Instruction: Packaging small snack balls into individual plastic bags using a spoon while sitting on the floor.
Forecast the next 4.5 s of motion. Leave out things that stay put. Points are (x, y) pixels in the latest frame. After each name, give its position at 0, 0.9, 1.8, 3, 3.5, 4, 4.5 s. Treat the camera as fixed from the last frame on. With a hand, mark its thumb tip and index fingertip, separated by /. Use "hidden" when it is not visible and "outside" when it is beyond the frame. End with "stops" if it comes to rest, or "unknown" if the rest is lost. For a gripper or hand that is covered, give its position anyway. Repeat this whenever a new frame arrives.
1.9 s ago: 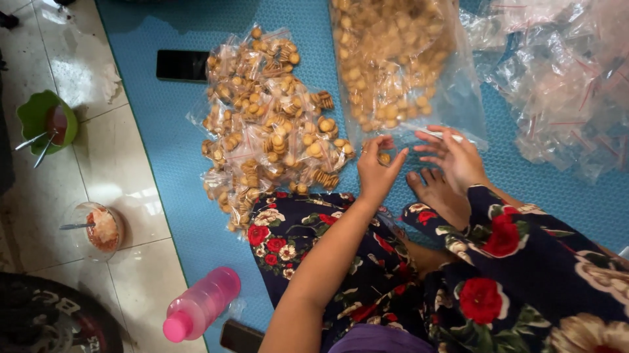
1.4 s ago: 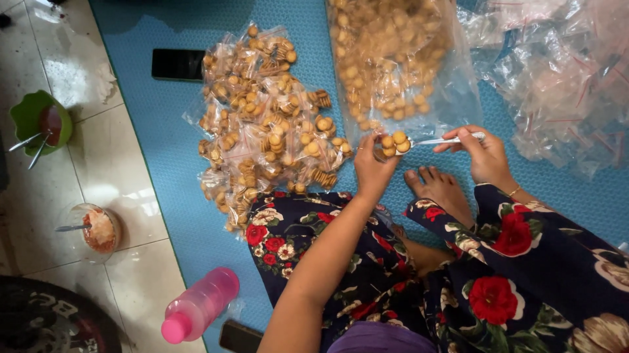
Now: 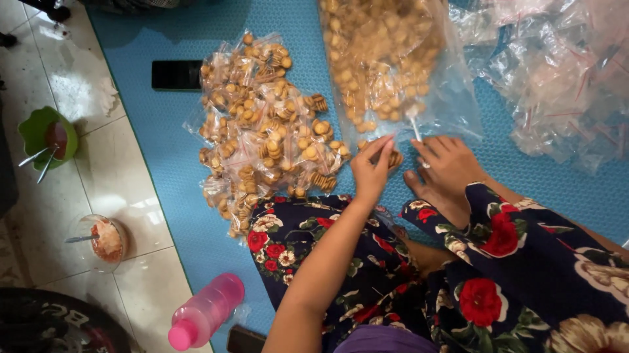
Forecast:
metal spoon: (415, 126) (397, 133) stops
small clear zip bag: (389, 158) (411, 169) (406, 166) (249, 155) (250, 155) hidden hidden
left hand: (394, 143)/(394, 136) (413, 156)/(412, 152) (395, 158)/(408, 158) (235, 145)/(232, 137) (273, 160)/(269, 153) (279, 160)/(274, 156) (272, 157)/(266, 154)
right hand: (418, 158)/(413, 141) (415, 154)/(414, 151) (424, 148)/(417, 155) (529, 79)/(525, 87) (552, 72)/(546, 78) (468, 44)/(470, 31) (469, 73)/(473, 63)

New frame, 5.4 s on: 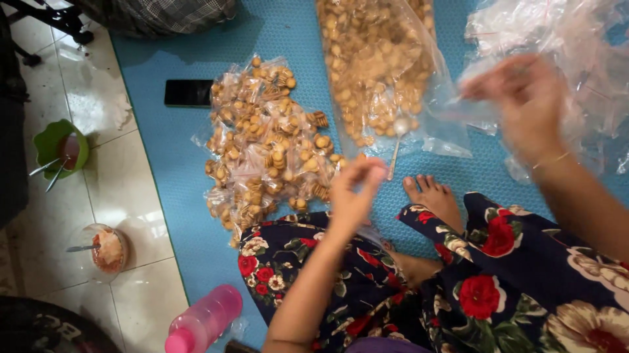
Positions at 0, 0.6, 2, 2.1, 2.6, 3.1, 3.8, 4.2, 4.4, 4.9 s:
metal spoon: (396, 149) (396, 149) (396, 146) (396, 146) (396, 145) (398, 141) (399, 138) (399, 135) (400, 133) (406, 136)
small clear zip bag: (457, 106) (383, 171) (373, 179) (373, 180) (374, 179) stops
left hand: (382, 170)/(385, 165) (372, 170)/(383, 169) (391, 175)/(380, 168) (392, 177)/(382, 170) (393, 176)/(381, 166) (391, 174)/(371, 161) stops
right hand: (488, 75)/(493, 69) (396, 196)/(388, 191) (401, 171)/(389, 162) (398, 173)/(385, 163) (401, 169)/(389, 165) (396, 173)/(387, 164) (390, 176)/(388, 160) (398, 167)/(397, 159) (404, 167)/(406, 159) (414, 149)/(408, 141)

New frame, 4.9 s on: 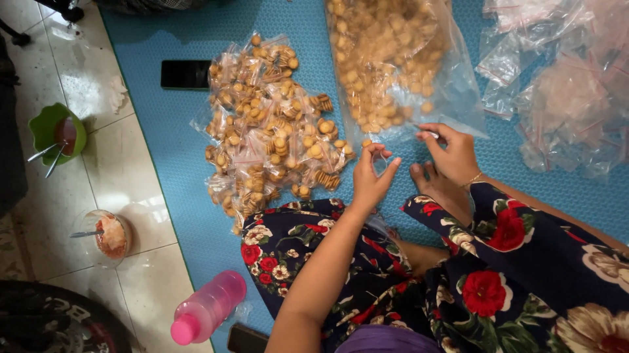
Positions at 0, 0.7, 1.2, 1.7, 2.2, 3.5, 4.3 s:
metal spoon: (417, 122) (410, 121) (424, 119) (442, 121) (435, 128) (447, 120) (404, 132)
small clear zip bag: (380, 163) (381, 162) (379, 160) (383, 145) (387, 150) (390, 154) (391, 155)
left hand: (400, 160)/(383, 148) (400, 160)/(382, 148) (396, 153)/(380, 147) (398, 137)/(385, 131) (403, 145)/(384, 127) (409, 146)/(396, 138) (414, 151)/(396, 141)
right hand: (425, 135)/(419, 127) (437, 122)/(425, 119) (463, 119)/(448, 118) (486, 106)/(467, 115) (471, 104)/(455, 117) (484, 110)/(470, 116) (424, 127)/(411, 127)

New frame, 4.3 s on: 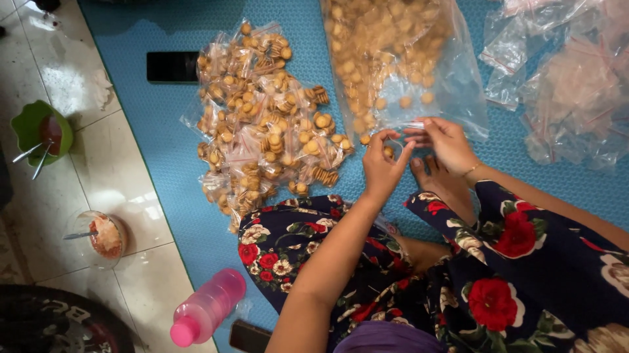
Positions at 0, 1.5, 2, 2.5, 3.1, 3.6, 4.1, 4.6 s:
metal spoon: (405, 125) (441, 127) (426, 138) (428, 134) (441, 130) (417, 133) (401, 123) (402, 118)
left hand: (415, 145)/(397, 135) (405, 142)/(391, 130) (410, 143)/(393, 131) (407, 142)/(391, 130) (400, 138)/(390, 134) (412, 147)/(402, 140) stops
right hand: (426, 119)/(412, 119) (490, 106)/(470, 117) (454, 136)/(444, 136) (457, 134)/(446, 132) (468, 118)/(462, 124) (434, 118)/(429, 124) (420, 113)/(412, 114) (432, 117)/(420, 114)

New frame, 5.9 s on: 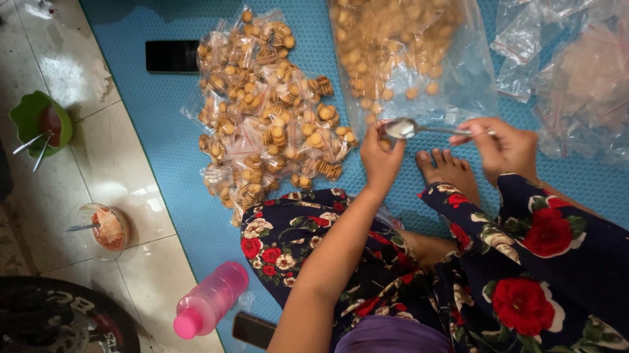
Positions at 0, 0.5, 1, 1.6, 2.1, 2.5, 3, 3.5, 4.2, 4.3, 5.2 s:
metal spoon: (430, 129) (422, 121) (408, 110) (436, 120) (432, 122) (431, 110) (420, 108) (405, 113) stops
small clear zip bag: (386, 143) (390, 146) (386, 143) (384, 140) (381, 136) (378, 139) (397, 141) (422, 138) (343, 171) (301, 179) (244, 172)
left hand: (404, 135)/(391, 124) (404, 138)/(393, 128) (402, 134)/(389, 126) (403, 127)/(386, 124) (403, 126)/(378, 116) (392, 128)/(390, 127) (402, 122)/(401, 114) (415, 119)/(419, 120) (330, 160)/(340, 158) (287, 168)/(296, 168) (227, 166)/(214, 163)
right hand: (473, 124)/(459, 125) (445, 120)/(434, 118) (426, 109)/(413, 106) (474, 120)/(459, 123) (459, 141)/(446, 131) (435, 134)/(427, 119) (429, 143)/(421, 121) (433, 117)/(428, 112) (460, 117)/(452, 124) (503, 92)/(493, 103) (549, 18)/(541, 14)

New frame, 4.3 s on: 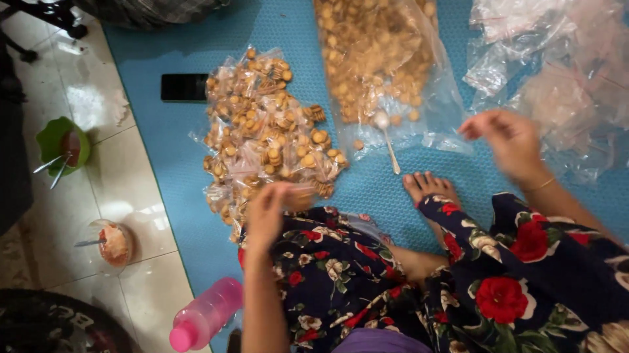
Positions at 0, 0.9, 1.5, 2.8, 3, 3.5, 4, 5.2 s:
metal spoon: (388, 141) (388, 141) (388, 141) (388, 141) (388, 141) (386, 134) (392, 122) hidden
small clear zip bag: (298, 197) (246, 190) hidden hidden hidden hidden hidden hidden
small clear zip bag: hidden (499, 66) (399, 158) (407, 177) (399, 174) (383, 169) stops
left hand: (284, 187)/(293, 187) (230, 185)/(218, 182) (394, 160)/(401, 153) (415, 190)/(420, 161) (404, 176)/(405, 159) (398, 171)/(385, 149) (393, 167)/(388, 152) (393, 165)/(388, 150)
right hand: (476, 120)/(468, 129) (516, 56)/(509, 53) (403, 161)/(400, 154) (406, 205)/(407, 195) (417, 177)/(405, 171) (391, 163)/(393, 150) (401, 153)/(396, 124) (379, 120)/(378, 107)

